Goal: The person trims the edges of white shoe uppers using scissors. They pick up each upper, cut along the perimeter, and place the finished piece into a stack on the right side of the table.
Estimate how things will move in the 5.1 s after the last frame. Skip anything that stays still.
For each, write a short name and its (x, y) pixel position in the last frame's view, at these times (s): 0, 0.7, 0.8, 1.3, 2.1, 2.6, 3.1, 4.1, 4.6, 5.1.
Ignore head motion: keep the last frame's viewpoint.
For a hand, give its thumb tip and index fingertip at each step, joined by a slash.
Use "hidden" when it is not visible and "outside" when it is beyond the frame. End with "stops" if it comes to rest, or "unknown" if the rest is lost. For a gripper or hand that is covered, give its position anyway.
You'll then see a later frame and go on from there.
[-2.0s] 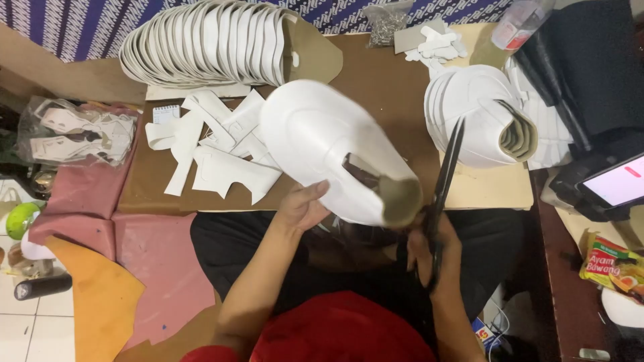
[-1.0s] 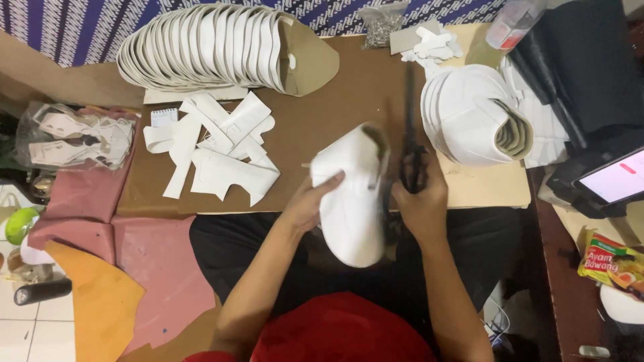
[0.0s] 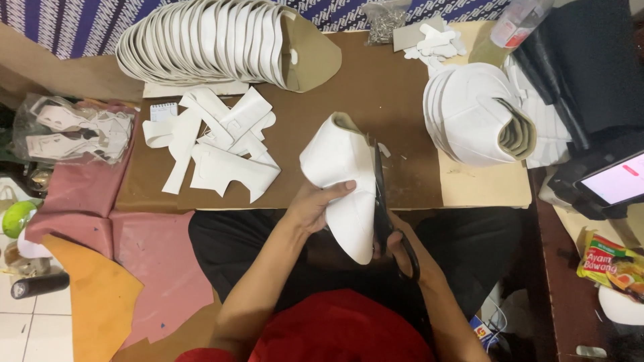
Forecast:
large black scissors: (384, 213) (385, 215) (385, 215) (384, 210) (393, 152) (397, 159) (403, 168) (365, 195) (371, 198) (407, 175)
white shoe upper with tan lining: (342, 184) (345, 190) (345, 190) (345, 191) (340, 185) (371, 161) (334, 143) (326, 144) (328, 150) (317, 141)
left hand: (357, 187)/(352, 160) (357, 189)/(356, 165) (358, 189)/(356, 164) (357, 185)/(355, 162) (322, 173)/(331, 151) (337, 164)/(330, 156) (326, 156)/(323, 152) (317, 156)/(312, 152) (321, 154)/(313, 151) (311, 149)/(302, 147)
right hand: (392, 234)/(367, 239) (398, 238)/(376, 252) (397, 241)/(378, 250) (381, 234)/(377, 243) (390, 168)/(412, 157) (374, 166)/(382, 162) (384, 159)/(391, 160) (353, 231)/(380, 212) (373, 226)/(390, 202) (400, 192)/(411, 194)

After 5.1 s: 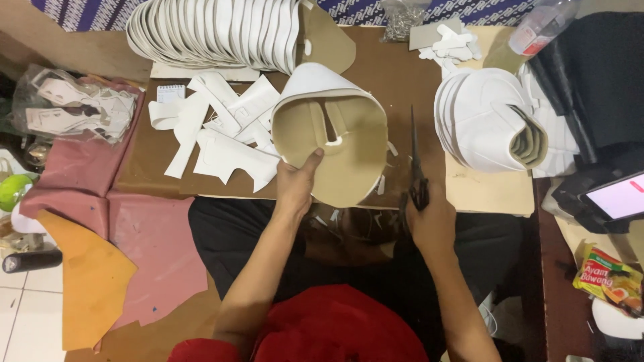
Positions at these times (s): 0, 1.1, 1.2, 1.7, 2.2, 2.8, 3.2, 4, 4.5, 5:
large black scissors: (416, 176) hidden hidden hidden (394, 163) stops
white shoe upper with tan lining: (330, 135) (364, 167) (366, 175) (394, 174) (527, 130) (500, 124) stops
white shoe upper with tan lining: (325, 38) (325, 38) (325, 38) (325, 38) (325, 38) (325, 38) (325, 38) (339, 49) (385, 103) (351, 104)
left hand: (324, 142)/(314, 140) (330, 173)/(337, 166) (334, 182)/(340, 175) (361, 182)/(373, 174) (500, 121)/(490, 119) (478, 109)/(473, 105) (358, 91)/(357, 84) (312, 42)/(307, 44) (328, 155)/(320, 155) (342, 163)/(345, 164)
right hand: (408, 193)/(419, 195) (390, 179)/(389, 154) (387, 189)/(384, 163) (429, 182)/(416, 166) (586, 118)/(580, 118) (558, 100)/(537, 101) (510, 124)/(518, 120) (385, 159)/(391, 166) (394, 134)/(413, 116) (419, 151)/(398, 125)

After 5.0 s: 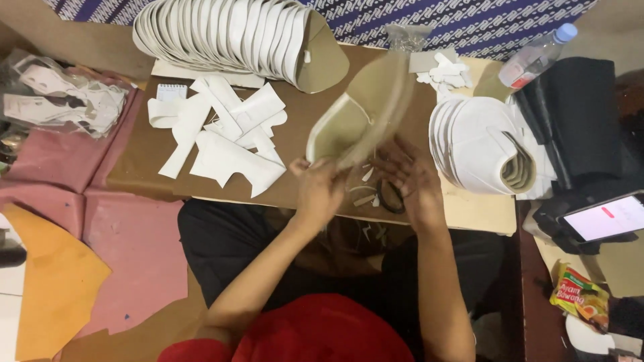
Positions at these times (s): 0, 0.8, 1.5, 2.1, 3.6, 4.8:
large black scissors: (388, 191) (406, 186) (371, 240) (375, 237) (378, 246) (411, 204)
white shoe upper with tan lining: (357, 116) (325, 145) (329, 151) (335, 160) (346, 169) (334, 155)
left hand: (343, 172)/(346, 173) (328, 175)/(322, 137) (337, 186)/(332, 149) (343, 193)/(342, 163) (351, 204)/(357, 174) (342, 194)/(340, 159)
right hand: (424, 164)/(400, 139) (392, 202)/(400, 190) (367, 261)/(367, 263) (380, 261)/(369, 262) (392, 274)/(370, 280) (394, 206)/(398, 217)

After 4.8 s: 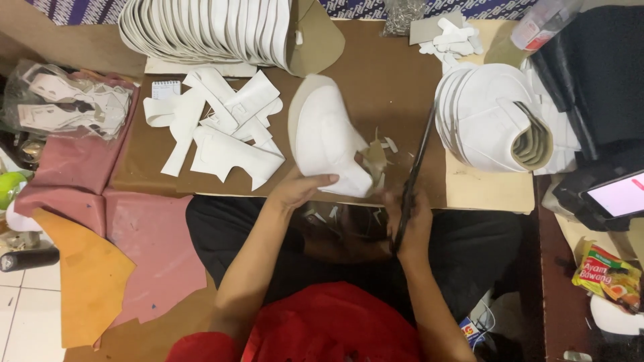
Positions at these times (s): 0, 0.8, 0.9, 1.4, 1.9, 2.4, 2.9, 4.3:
large black scissors: (411, 186) (391, 152) (398, 154) (412, 163) (382, 221) (378, 204) (379, 203) (429, 187)
white shoe upper with tan lining: (330, 139) (343, 183) (340, 180) (340, 186) (333, 179) (337, 180) (340, 182) (355, 170)
left hand: (338, 180)/(335, 143) (346, 154)/(345, 148) (336, 149)/(337, 142) (325, 160)/(333, 146) (332, 170)/(325, 138) (356, 174)/(342, 148) (358, 176)/(343, 150) (322, 156)/(332, 137)
right hand: (391, 191)/(397, 201) (359, 169)/(388, 148) (367, 166)/(385, 152) (394, 176)/(402, 180) (370, 236)/(375, 235) (381, 226)/(357, 197) (381, 222)/(362, 193) (420, 199)/(394, 190)

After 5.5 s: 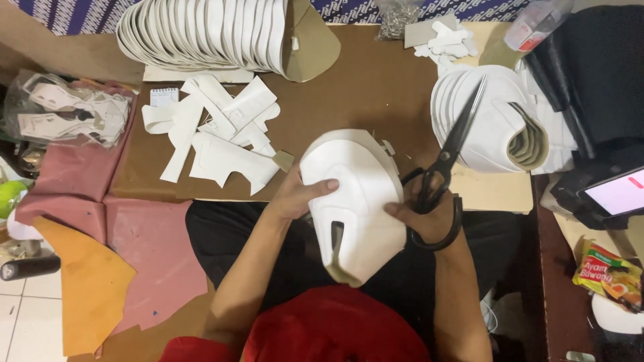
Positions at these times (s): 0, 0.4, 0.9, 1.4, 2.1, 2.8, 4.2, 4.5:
large black scissors: (444, 166) (425, 186) (392, 231) stops
white shoe upper with tan lining: (352, 204) (334, 187) (336, 188) (337, 187) (339, 197) (341, 198) (337, 189) (335, 191)
left hand: (341, 181)/(341, 154) (320, 160)/(315, 139) (318, 158)/(319, 132) (319, 159)/(322, 143) (325, 164)/(330, 155) (335, 147)/(342, 150) (362, 176)/(326, 159) (365, 186)/(344, 177)
right hand: (385, 206)/(411, 193) (428, 217)/(396, 205) (398, 260)/(367, 208) (399, 267)/(375, 214) (394, 267)/(378, 226) (396, 271)/(381, 244) (386, 250)/(377, 235) (390, 254)/(393, 254)

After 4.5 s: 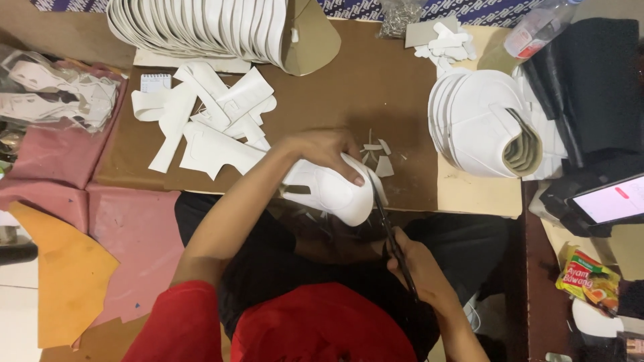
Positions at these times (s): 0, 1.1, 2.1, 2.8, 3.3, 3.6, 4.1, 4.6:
large black scissors: (389, 233) (401, 235) (401, 171) (418, 175) (418, 175) (418, 175) (418, 175) hidden
white shoe upper with tan lining: (332, 189) (334, 194) (346, 159) (356, 168) (347, 157) (352, 151) (361, 173) (383, 180)
left hand: (363, 185)/(342, 175) (361, 188)/(352, 178) (337, 125)/(347, 123) (331, 171)/(342, 163) (313, 155)/(331, 147) (323, 160)/(342, 146) (334, 168)/(345, 163) (353, 168)/(363, 159)
right hand: (384, 255)/(387, 254) (395, 251)/(406, 262) (395, 183)/(408, 166) (389, 156)/(376, 149) (393, 178)/(381, 166) (397, 153)/(376, 146) (399, 174)/(382, 163) (417, 166)/(420, 145)

